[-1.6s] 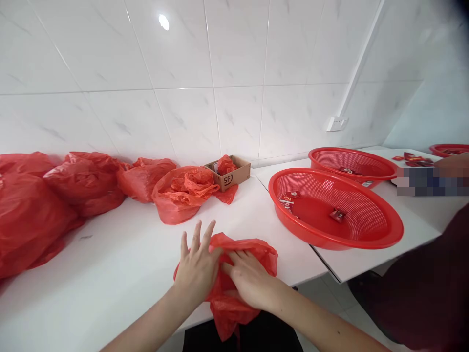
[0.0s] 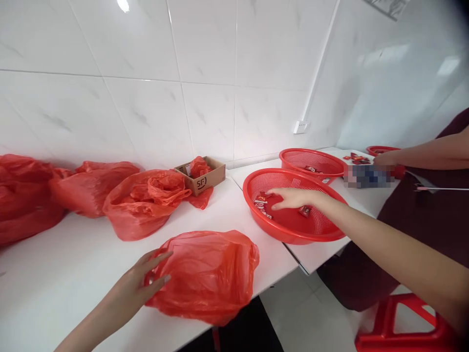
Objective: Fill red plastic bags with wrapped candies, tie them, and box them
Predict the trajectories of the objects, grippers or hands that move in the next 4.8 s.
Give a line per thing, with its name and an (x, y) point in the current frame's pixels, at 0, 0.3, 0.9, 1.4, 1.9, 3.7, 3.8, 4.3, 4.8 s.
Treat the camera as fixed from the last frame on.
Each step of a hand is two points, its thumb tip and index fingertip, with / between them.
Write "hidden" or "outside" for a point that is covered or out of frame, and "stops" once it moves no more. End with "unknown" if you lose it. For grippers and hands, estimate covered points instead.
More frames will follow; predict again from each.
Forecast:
red plastic bag: (207, 274) (225, 269) (225, 263) (218, 261) (218, 262) (213, 257) stops
red and white candy packet: (259, 202) (259, 203) (248, 182) (210, 234) stops
red candy packet with QR code: (259, 202) (259, 202) (259, 202) (259, 202) (262, 204) (241, 258) stops
dark red and silver candy packet: (305, 210) (305, 210) (305, 210) hidden hidden (312, 210) (304, 210) (220, 234) (225, 242)
left hand: (168, 270)/(172, 250) (189, 242)/(187, 229) (188, 244)/(190, 228) (182, 246)/(187, 229) (182, 245)/(186, 228) stops
right hand: (272, 207)/(267, 194) (261, 215)/(255, 202) (245, 187)/(245, 187) (245, 200)/(244, 197) (261, 199)/(261, 198) (290, 212)/(297, 207) (291, 215)/(292, 209) (219, 225)/(221, 217) (268, 230)/(269, 215)

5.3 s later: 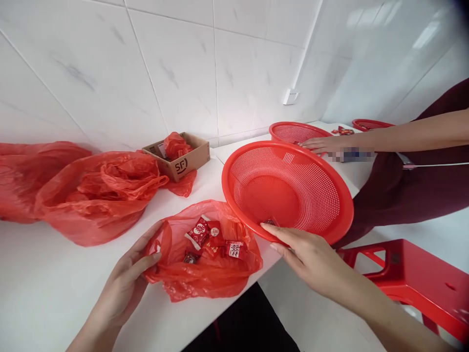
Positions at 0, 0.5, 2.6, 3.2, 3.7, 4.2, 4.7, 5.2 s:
red plastic bag: (204, 252) (205, 253) (148, 317) hidden hidden (168, 304) outside (158, 293)
right hand: (277, 242)/(260, 223) (268, 222)/(263, 218) (278, 112)/(293, 86) unknown

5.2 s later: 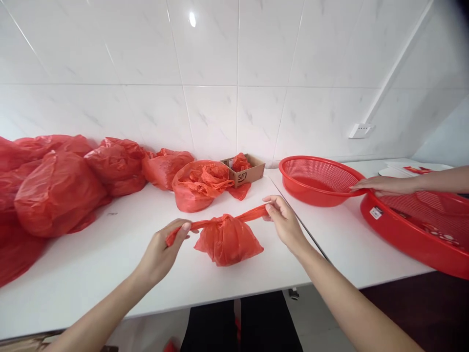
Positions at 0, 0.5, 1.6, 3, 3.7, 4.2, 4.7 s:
red plastic bag: (228, 240) (232, 244) (231, 235) (222, 251) (223, 255) (201, 253) (168, 232)
left hand: (189, 226)/(196, 232) (215, 220)/(218, 222) (207, 220)/(205, 228) (220, 246)/(222, 232) (205, 221)/(201, 215) (210, 227)/(205, 237) unknown
right hand: (264, 208)/(262, 205) (247, 229)/(241, 222) (242, 214)/(246, 221) (226, 231)/(225, 235) (240, 228)/(237, 228) (259, 220)/(260, 216) (255, 222)/(255, 222)

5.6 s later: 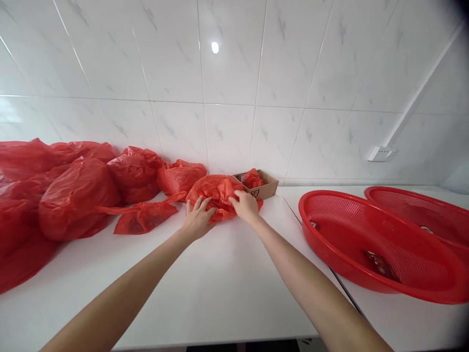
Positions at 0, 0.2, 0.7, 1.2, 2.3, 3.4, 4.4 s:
red plastic bag: (231, 191) (250, 173) (247, 242) (253, 244) (260, 274) hidden (262, 290)
left hand: (216, 221)/(218, 211) (212, 212)/(214, 201) (239, 239)/(237, 247) (222, 248)/(217, 240) (208, 271)/(229, 247) unknown
right hand: (231, 194)/(234, 196) (255, 176)/(249, 182) (271, 251)/(266, 263) (289, 253)/(289, 267) (300, 309)/(273, 273) (354, 284)/(348, 271) unknown

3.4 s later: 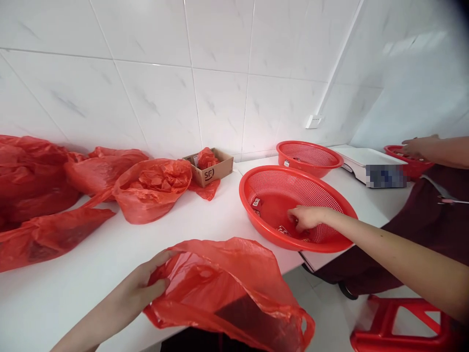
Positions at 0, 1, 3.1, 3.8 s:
red plastic bag: hidden (220, 269) (201, 261) (201, 261)
red candy packet with white pattern: (256, 203) hidden (206, 255) (206, 255)
dark red candy packet with flower print: (295, 220) hidden (236, 257) (236, 257)

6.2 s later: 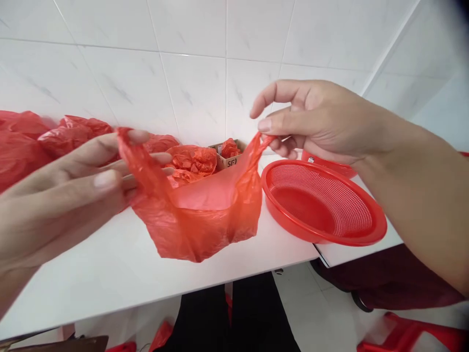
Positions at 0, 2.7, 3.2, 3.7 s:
red plastic bag: (202, 215) (208, 237) (201, 229) (196, 239)
right hand: (255, 130)/(244, 122) (288, 156)/(283, 157) (192, 152)/(180, 143) (225, 180)/(225, 171)

